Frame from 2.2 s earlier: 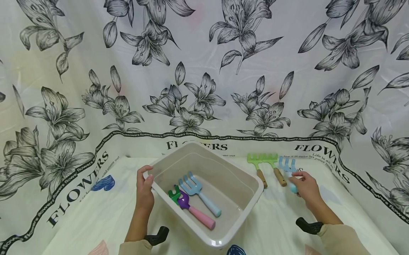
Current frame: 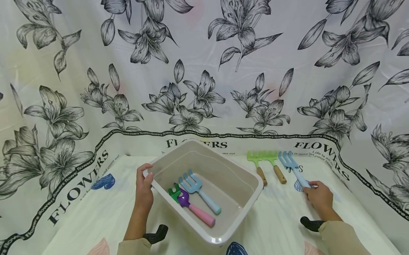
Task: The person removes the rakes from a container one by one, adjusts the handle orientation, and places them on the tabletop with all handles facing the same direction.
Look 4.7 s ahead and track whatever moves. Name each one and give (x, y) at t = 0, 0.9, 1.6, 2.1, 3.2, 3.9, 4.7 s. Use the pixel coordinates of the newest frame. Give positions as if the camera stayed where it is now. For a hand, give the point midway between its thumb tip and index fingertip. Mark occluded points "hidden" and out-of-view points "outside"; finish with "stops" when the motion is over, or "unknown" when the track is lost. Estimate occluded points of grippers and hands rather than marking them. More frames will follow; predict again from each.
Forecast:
right hand: (305, 188) (310, 184) (290, 162) (274, 140) (204, 132) (178, 148) (185, 183)

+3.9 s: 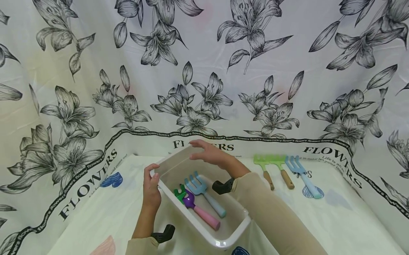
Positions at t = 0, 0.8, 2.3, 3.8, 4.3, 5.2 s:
light blue toy rake: (205, 193) (205, 193) (202, 178) (196, 159) (199, 155) (222, 150)
right hand: (185, 149) (191, 185) (190, 175) (205, 136) (208, 132) (239, 138)

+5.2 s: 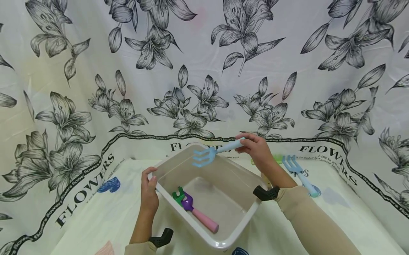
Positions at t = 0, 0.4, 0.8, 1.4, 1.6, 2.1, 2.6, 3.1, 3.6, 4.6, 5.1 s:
light blue toy rake: (219, 151) (233, 159) (247, 153) (271, 155) (279, 158) (296, 167) (311, 169) (325, 175) (324, 176) (315, 174) (315, 173)
right hand: (235, 139) (254, 145) (271, 143) (298, 150) (305, 156) (321, 168) (334, 177) (346, 182) (344, 187) (331, 192) (331, 193)

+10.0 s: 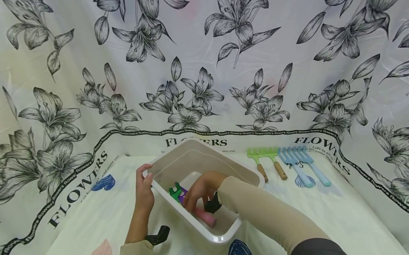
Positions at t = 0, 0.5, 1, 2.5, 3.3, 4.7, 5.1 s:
purple rake with pink handle: (194, 209) (197, 200) (198, 196) (191, 172) (191, 158) (255, 148) (267, 160)
right hand: (181, 212) (184, 207) (182, 194) (189, 157) (194, 137) (271, 147) (280, 159)

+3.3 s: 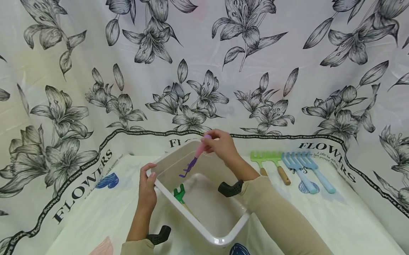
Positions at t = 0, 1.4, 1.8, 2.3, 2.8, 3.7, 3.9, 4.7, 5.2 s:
purple rake with pink handle: (195, 159) (259, 151) (271, 164) (285, 169) (301, 168) (330, 166) (336, 168) (346, 178) (347, 183)
right hand: (199, 138) (275, 151) (284, 163) (299, 161) (318, 158) (350, 161) (355, 166) (368, 183) (368, 198)

